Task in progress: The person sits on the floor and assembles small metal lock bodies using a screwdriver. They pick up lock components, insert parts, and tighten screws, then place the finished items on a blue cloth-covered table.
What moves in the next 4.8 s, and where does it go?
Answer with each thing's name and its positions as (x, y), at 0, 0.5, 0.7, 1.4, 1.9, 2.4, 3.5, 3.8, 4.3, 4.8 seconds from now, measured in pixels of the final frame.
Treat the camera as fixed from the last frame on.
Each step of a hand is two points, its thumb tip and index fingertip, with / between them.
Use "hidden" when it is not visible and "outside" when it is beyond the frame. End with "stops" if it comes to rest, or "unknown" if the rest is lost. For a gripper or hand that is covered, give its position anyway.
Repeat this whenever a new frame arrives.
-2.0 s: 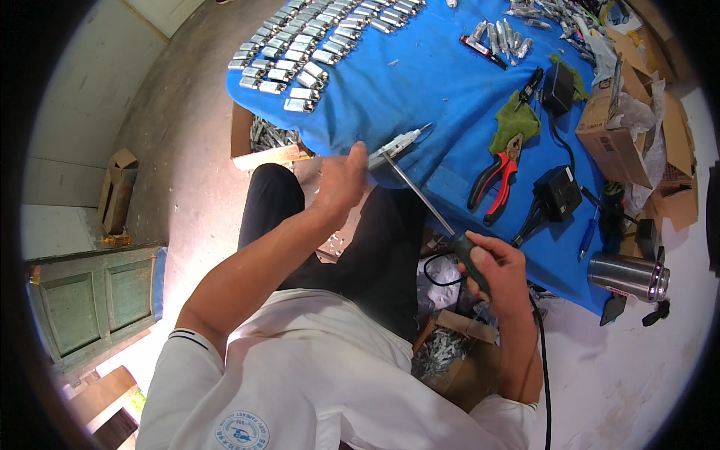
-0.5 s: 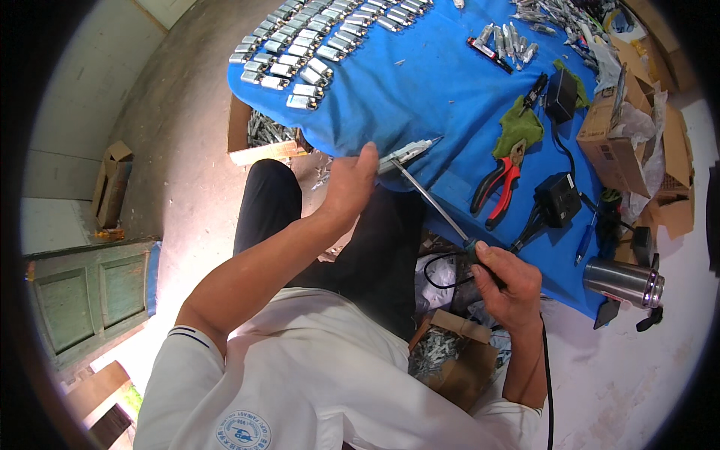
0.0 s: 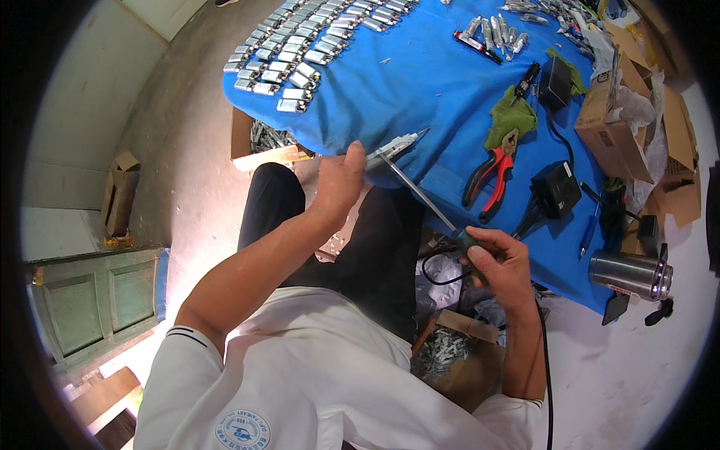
green-handled screwdriver: (442, 218) (445, 234) (513, 216) (444, 146) (397, 156) (385, 160) (443, 223) (440, 215) stops
white plastic frame: (381, 154) (386, 158) (389, 161) (422, 211) (428, 238) (436, 230) (389, 132) stops
white plastic head with metal pin: (405, 142) (411, 142) (412, 142) (399, 173) (396, 222) (409, 224) hidden hidden hidden hidden
left hand: (359, 144)/(362, 178) (366, 145)/(364, 177) (373, 152)/(372, 182) (360, 175)/(364, 224) (377, 189)/(365, 212) (406, 216)/(388, 242) (368, 140)/(358, 178) (372, 144)/(361, 181) (379, 148)/(368, 189) (377, 145)/(365, 183)
right hand: (472, 252)/(468, 234) (468, 267)/(477, 245) (479, 266)/(491, 248) (433, 204)/(425, 192) (437, 238)/(425, 221) (430, 223)/(416, 212) (461, 268)/(468, 240) (458, 260)/(467, 233) (471, 259)/(474, 228) (472, 262)/(475, 233)

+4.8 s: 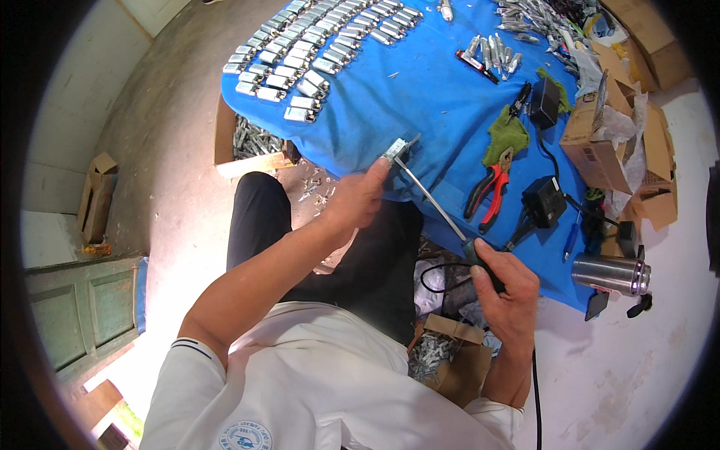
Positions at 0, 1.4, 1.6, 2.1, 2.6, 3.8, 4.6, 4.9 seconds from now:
green-handled screwdriver: (454, 228) (429, 225) (422, 232) (393, 229) (381, 230) (446, 221) (446, 219) (450, 215)
left hand: (386, 159)/(371, 195) (379, 154)/(368, 191) (378, 154)/(367, 190) (375, 149)/(360, 183) (374, 149)/(363, 181) (368, 152)/(363, 189) (369, 147)/(354, 188) (370, 149)/(360, 188)
right hand: (478, 270)/(482, 244) (441, 273)/(445, 247) (429, 275)/(435, 251) (382, 276)/(397, 254) (371, 272)/(388, 246) (461, 269)/(465, 241) (464, 265)/(466, 237) (468, 261)/(469, 232)

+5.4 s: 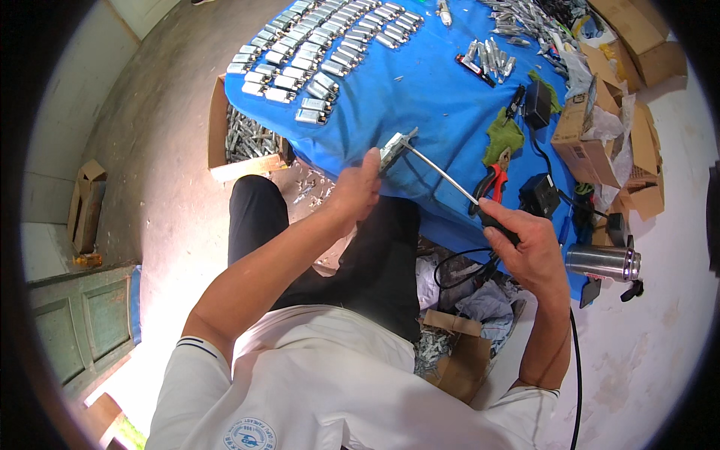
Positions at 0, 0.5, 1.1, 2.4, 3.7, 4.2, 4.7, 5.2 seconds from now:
green-handled screwdriver: (466, 195) (459, 196) (456, 202) (474, 187) (424, 101) stops
white plastic frame: (395, 147) (394, 145) (395, 156) (396, 152) (391, 189) (384, 258) (370, 299) (363, 312)
small silver metal motor: (394, 143) (393, 141) (397, 150) (396, 147) (390, 184) (382, 240) (360, 271) (356, 269)
white plastic head with metal pin: hidden hidden hidden hidden (363, 212) (355, 278) (340, 304) (330, 301)
left hand: (377, 145)/(369, 187) (376, 146)/(365, 186) (375, 149)/(361, 188) (381, 147)/(364, 186) (360, 193)/(340, 236) (364, 244)/(353, 289) (351, 272)/(358, 299) (343, 271)/(347, 290)
right hand: (490, 232)/(487, 203) (484, 233)/(479, 205) (482, 235)/(480, 208) (503, 218)/(495, 194) (463, 134)/(470, 133) (409, 238)/(400, 238) (389, 296)/(388, 290) (387, 329)/(390, 320)

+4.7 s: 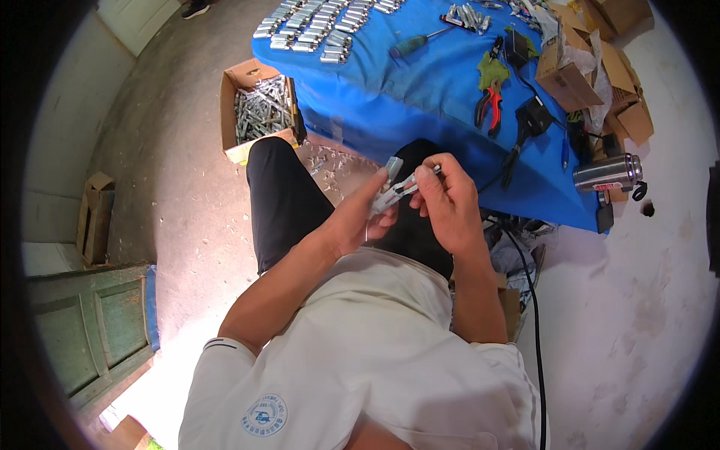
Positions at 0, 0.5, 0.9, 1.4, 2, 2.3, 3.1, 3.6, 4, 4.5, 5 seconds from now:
white plastic frame: (405, 189) (400, 201) (406, 204) (411, 200) (409, 210) (415, 210) (413, 202) (419, 212) (417, 228) (418, 237) (414, 202)
small silver metal motor: (391, 169) (388, 167) (390, 171) (396, 177) (389, 212) (386, 230) (381, 231) (382, 242) (372, 250) (370, 252) hidden
white plastic head with metal pin: (376, 207) (366, 204) (373, 206) (380, 206) (395, 205) (400, 204) (402, 190) (407, 202) (404, 223) (405, 232) (405, 196)
left hand: (384, 171)/(393, 200) (376, 169)/(381, 192) (383, 171)/(384, 194) (390, 176)/(390, 199) (381, 189)/(377, 216) (373, 182)/(376, 214) (397, 195)/(399, 226) (398, 209)/(391, 242) (389, 223)/(373, 257) (393, 224)/(375, 260) (395, 201)/(383, 231)
right hand: (424, 167)/(421, 173) (428, 202)/(428, 197) (444, 204)/(440, 203) (418, 217)/(443, 189) (409, 226)/(413, 201) (413, 218)/(409, 216) (409, 209)/(416, 199) (413, 223)/(424, 203) (420, 240)/(421, 224) (427, 238)/(424, 255) (423, 207)/(426, 202)

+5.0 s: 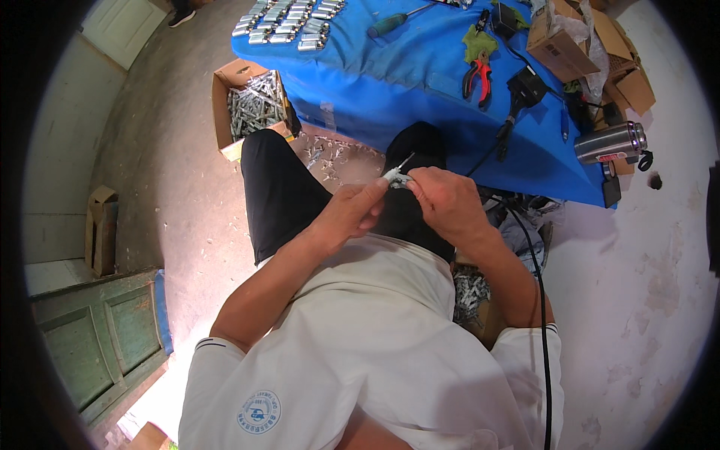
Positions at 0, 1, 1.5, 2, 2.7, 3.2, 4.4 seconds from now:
white plastic frame: (402, 181) (392, 187) (393, 181) (432, 164) hidden hidden hidden
small silver metal motor: hidden hidden hidden (358, 204) (356, 211) (368, 223) hidden
white plastic head with metal pin: (391, 175) (387, 178) (390, 173) (377, 175) (376, 182) (388, 199) (400, 219)
left hand: (381, 181)/(372, 214) (375, 183)/(370, 214) (379, 177)/(375, 211) (363, 175)/(361, 210) (363, 177)/(359, 214) (366, 179)/(378, 223) (391, 201)/(382, 233)
right hand: (412, 185)/(415, 180) (398, 185)/(396, 201) (398, 181)/(399, 186) (437, 154)/(426, 149) (495, 292)/(498, 292) (399, 177)/(393, 178) (406, 228)/(416, 218)

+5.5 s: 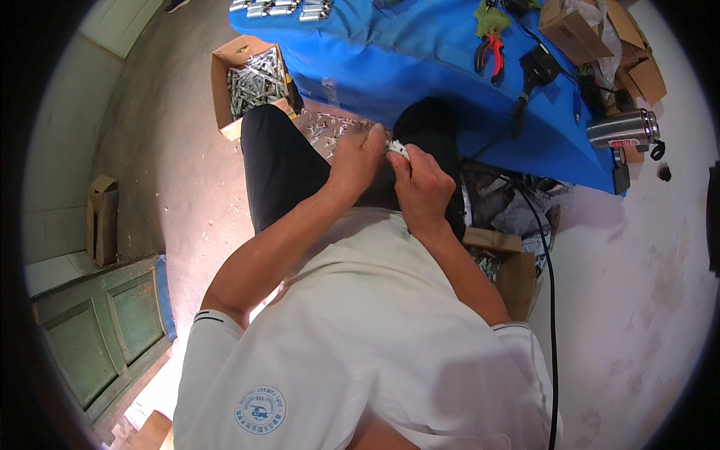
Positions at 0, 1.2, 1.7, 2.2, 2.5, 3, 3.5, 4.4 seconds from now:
small silver metal motor: hidden (380, 153) (383, 180) (388, 193) (385, 189) stops
white plastic head with metal pin: (397, 148) (424, 154) hidden hidden hidden hidden hidden hidden
left hand: (378, 128)/(378, 159) (374, 133)/(382, 171) (379, 151)/(379, 198) (380, 154)/(395, 195) (378, 154)/(392, 188) (381, 153)/(388, 179) (382, 154)/(384, 178) (389, 155)/(387, 177)
right hand: (389, 156)/(406, 155) (425, 163)/(418, 159) (496, 255)/(502, 247) (402, 196)/(401, 180) (399, 199)/(396, 183) (403, 189)/(396, 178) stops

